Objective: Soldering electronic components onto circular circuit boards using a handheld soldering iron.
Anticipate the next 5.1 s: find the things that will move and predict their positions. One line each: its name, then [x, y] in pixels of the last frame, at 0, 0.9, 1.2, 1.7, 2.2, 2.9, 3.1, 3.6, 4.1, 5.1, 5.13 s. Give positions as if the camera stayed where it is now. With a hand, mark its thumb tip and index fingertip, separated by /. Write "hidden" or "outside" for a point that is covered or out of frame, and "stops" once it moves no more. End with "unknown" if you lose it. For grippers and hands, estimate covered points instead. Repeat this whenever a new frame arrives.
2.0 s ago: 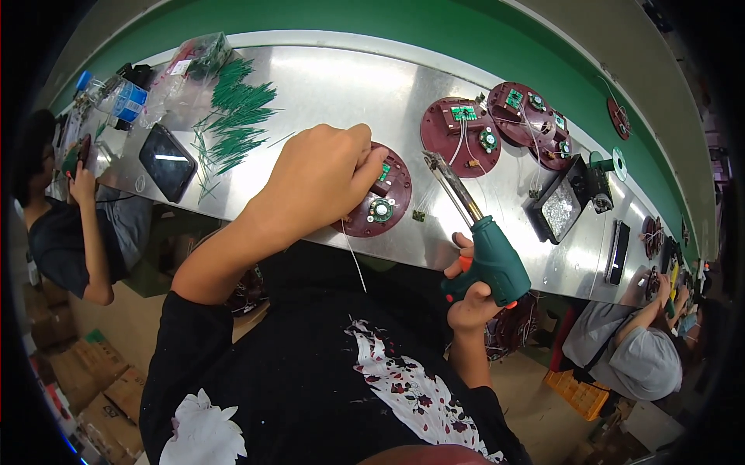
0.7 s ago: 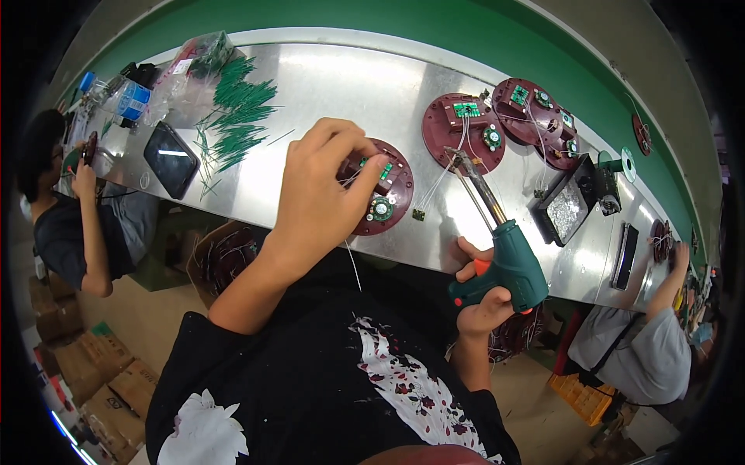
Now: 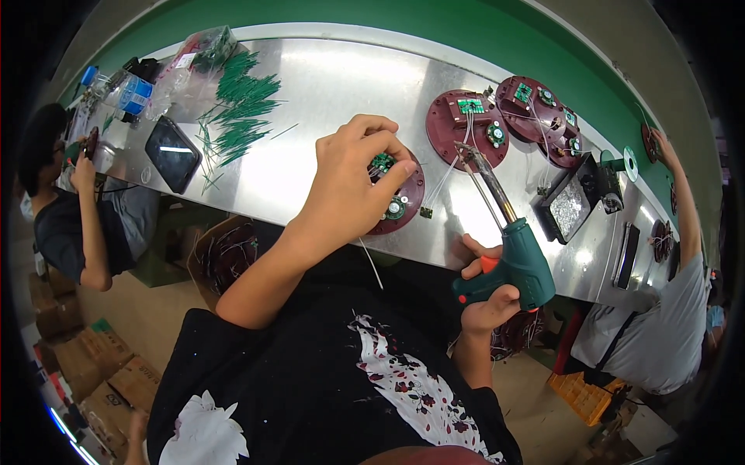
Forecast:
green soldering gun: [523, 260] [503, 274] [499, 276] [519, 276] [529, 269] [536, 234] [536, 252] [541, 246] [562, 258] [532, 258] [531, 256]
maroon round circuit board: [382, 189] [380, 205] [381, 206] [383, 207] [406, 198] [411, 185] [397, 192] outside stops
left hand: [402, 165]/[397, 159] [397, 184]/[389, 177] [397, 185]/[388, 178] [399, 187]/[391, 180] [400, 187]/[392, 181] [395, 228]/[396, 189] [377, 245]/[400, 187] [546, 54]/[510, 18] [292, 428]/[316, 431] outside outside
right hand: [514, 297]/[496, 236] [487, 310]/[474, 259] [482, 301]/[470, 265] [504, 313]/[481, 263] [492, 283]/[495, 249] [530, 285]/[508, 244] [523, 288]/[509, 241] [529, 288]/[506, 243] [559, 279]/[533, 247] [530, 290]/[497, 243] [530, 289]/[497, 242]

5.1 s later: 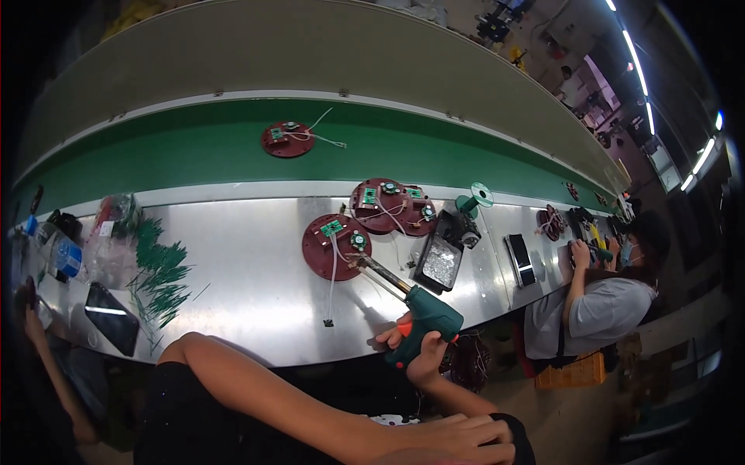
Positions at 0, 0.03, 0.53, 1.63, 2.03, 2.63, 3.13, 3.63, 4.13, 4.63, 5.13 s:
green soldering gun: [430, 314] [428, 314] [440, 306] [463, 307] [460, 297] [457, 304] [426, 321] [408, 324] [403, 324] [416, 320] [429, 312]
maroon round circuit board: [336, 246] [336, 246] [336, 246] [339, 253] [306, 299] [303, 300] [304, 304] [308, 307] [306, 309] [306, 306] [313, 308]
left hand: outside outside outside/[545, 460] [357, 235]/[331, 194] [309, 319]/[294, 264] [208, 285]/[205, 283] [302, 272]/[296, 262] [297, 274]/[295, 264] [300, 277]/[299, 264] [299, 276]/[297, 265] [305, 283]/[301, 264]
right hand: [438, 337]/[399, 318] [438, 336]/[398, 318] [451, 326]/[409, 311] [474, 325]/[437, 302] [472, 312]/[432, 293] [468, 321]/[427, 303] [423, 347]/[394, 318] [411, 359]/[384, 327] [396, 353]/[381, 332] [412, 350]/[390, 325] [435, 340]/[405, 312]

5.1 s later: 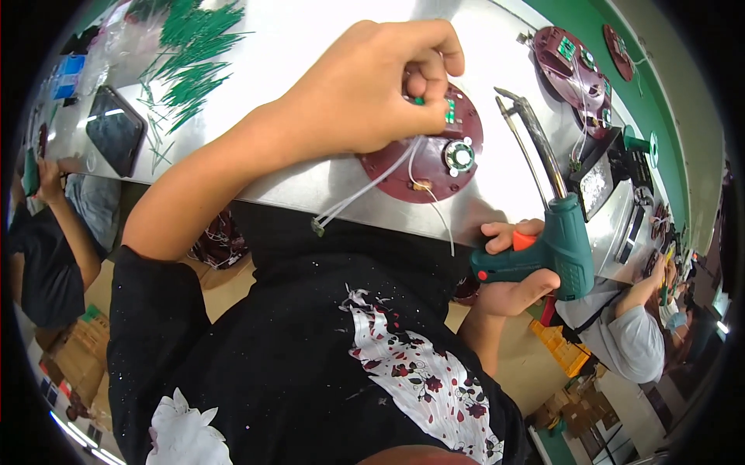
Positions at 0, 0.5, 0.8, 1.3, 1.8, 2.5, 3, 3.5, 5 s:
green soldering gun: [567, 244] [580, 238] [581, 223] [581, 215] [591, 230] [592, 255] [590, 263] [563, 247] [578, 249]
maroon round circuit board: [421, 142] [426, 157] [412, 153] [401, 160] [403, 156] [412, 148] [440, 162] [454, 155] [517, 151]
left hand: [441, 108]/[446, 75] [455, 125]/[463, 98] [455, 110]/[455, 94] [417, 120]/[404, 101] [455, 109]/[444, 96] [464, 121]/[450, 113] [445, 145]/[430, 137] [441, 135]/[420, 131] [439, 139]/[421, 133]
right hand: [557, 289]/[533, 216] [578, 267]/[545, 219] [577, 269]/[540, 209] [572, 266]/[541, 219] [585, 260]/[553, 208] [586, 296]/[555, 226] [580, 304]/[551, 228] [562, 295]/[520, 228] [574, 294]/[537, 221]

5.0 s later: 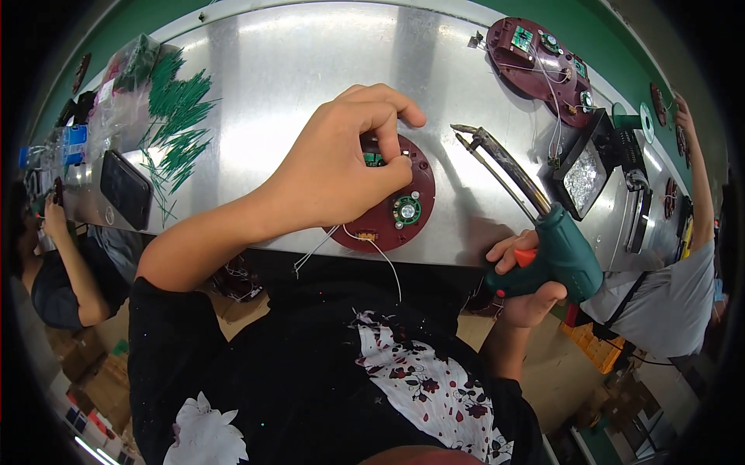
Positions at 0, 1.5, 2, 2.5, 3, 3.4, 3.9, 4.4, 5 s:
green soldering gun: [567, 251] [566, 241] [572, 244] [577, 243] [578, 240] [577, 237] [573, 238] [533, 265] [507, 265]
maroon round circuit board: [69, 93] [69, 93] outside [354, 174] [379, 158] [379, 158] [379, 158] [380, 164] [381, 170]
left hand: [400, 166]/[378, 165] outside outside [394, 226]/[388, 116] [221, 96]/[213, 86] [221, 83]/[221, 72] [357, 52]/[356, 46] [372, 120]/[373, 112] [380, 125]/[377, 119]
right hand: [564, 301]/[523, 228] [561, 279]/[540, 218] [569, 282]/[539, 221] [574, 283]/[544, 222] [575, 279]/[545, 221] [573, 277]/[543, 221] [571, 275]/[544, 220] [510, 309]/[497, 229] [481, 295]/[462, 249]

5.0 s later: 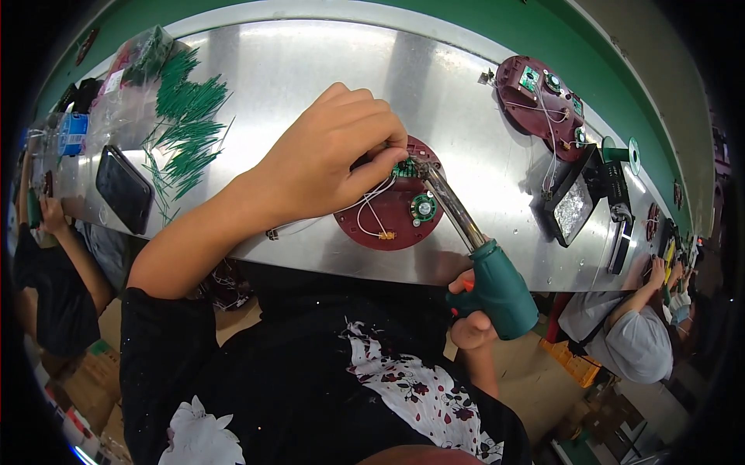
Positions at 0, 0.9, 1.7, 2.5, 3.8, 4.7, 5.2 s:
green soldering gun: [502, 287] [520, 280] [506, 278] [500, 280] [542, 251] [535, 270] [510, 304]
maroon round circuit board: [390, 194] [393, 194] [391, 193] [392, 193] [397, 195] [389, 214] [388, 218]
left hand: [397, 154]/[397, 149] [400, 155]/[393, 147] [395, 154]/[384, 150] [391, 153]/[386, 150] [418, 172]/[408, 166] [412, 196]/[401, 188] [404, 199]/[393, 192]
right hand: [481, 314]/[459, 271] [510, 319]/[476, 259] [491, 316]/[474, 256] [481, 315]/[470, 249] [553, 293]/[490, 232] [535, 325]/[476, 246] [498, 339]/[471, 287]

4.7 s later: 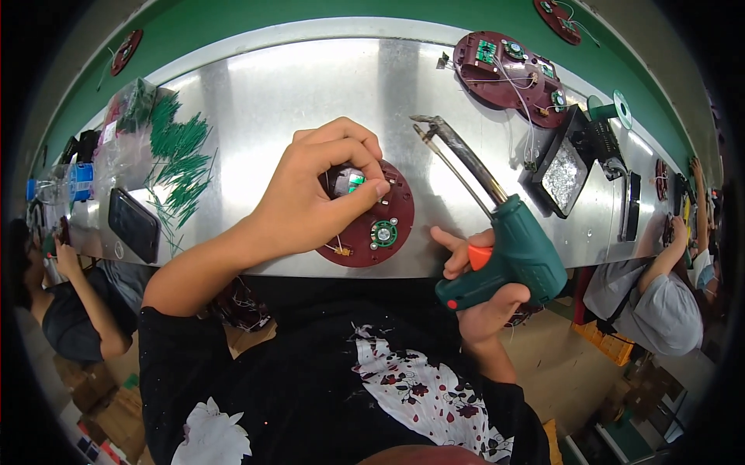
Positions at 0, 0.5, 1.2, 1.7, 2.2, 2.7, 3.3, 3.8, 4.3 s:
green soldering gun: [525, 246] [507, 288] [510, 283] [520, 273] [539, 252] [547, 249] [512, 236] [520, 245] [552, 235]
maroon round circuit board: [362, 213] [362, 216] [361, 218] [361, 218] [367, 218] [302, 23] outside stops
maroon round circuit board: [126, 52] [126, 52] [126, 52] [126, 52] [126, 52] [126, 52] [193, 8] [322, 182] [360, 192]
left hand: [382, 192]/[370, 185] [378, 196]/[364, 191] [377, 196]/[363, 191] [378, 195]/[364, 189] [376, 226]/[382, 174] [311, 23]/outside [214, 2]/outside [345, 206]/[346, 119] [238, 164]/[221, 148]
right hand: [531, 306]/[463, 232] [494, 325]/[467, 276] [498, 321]/[470, 265] [508, 319]/[478, 249] [533, 295]/[497, 233] [545, 292]/[518, 231] [502, 258]/[484, 228] [520, 275]/[483, 234] [557, 269]/[521, 226]

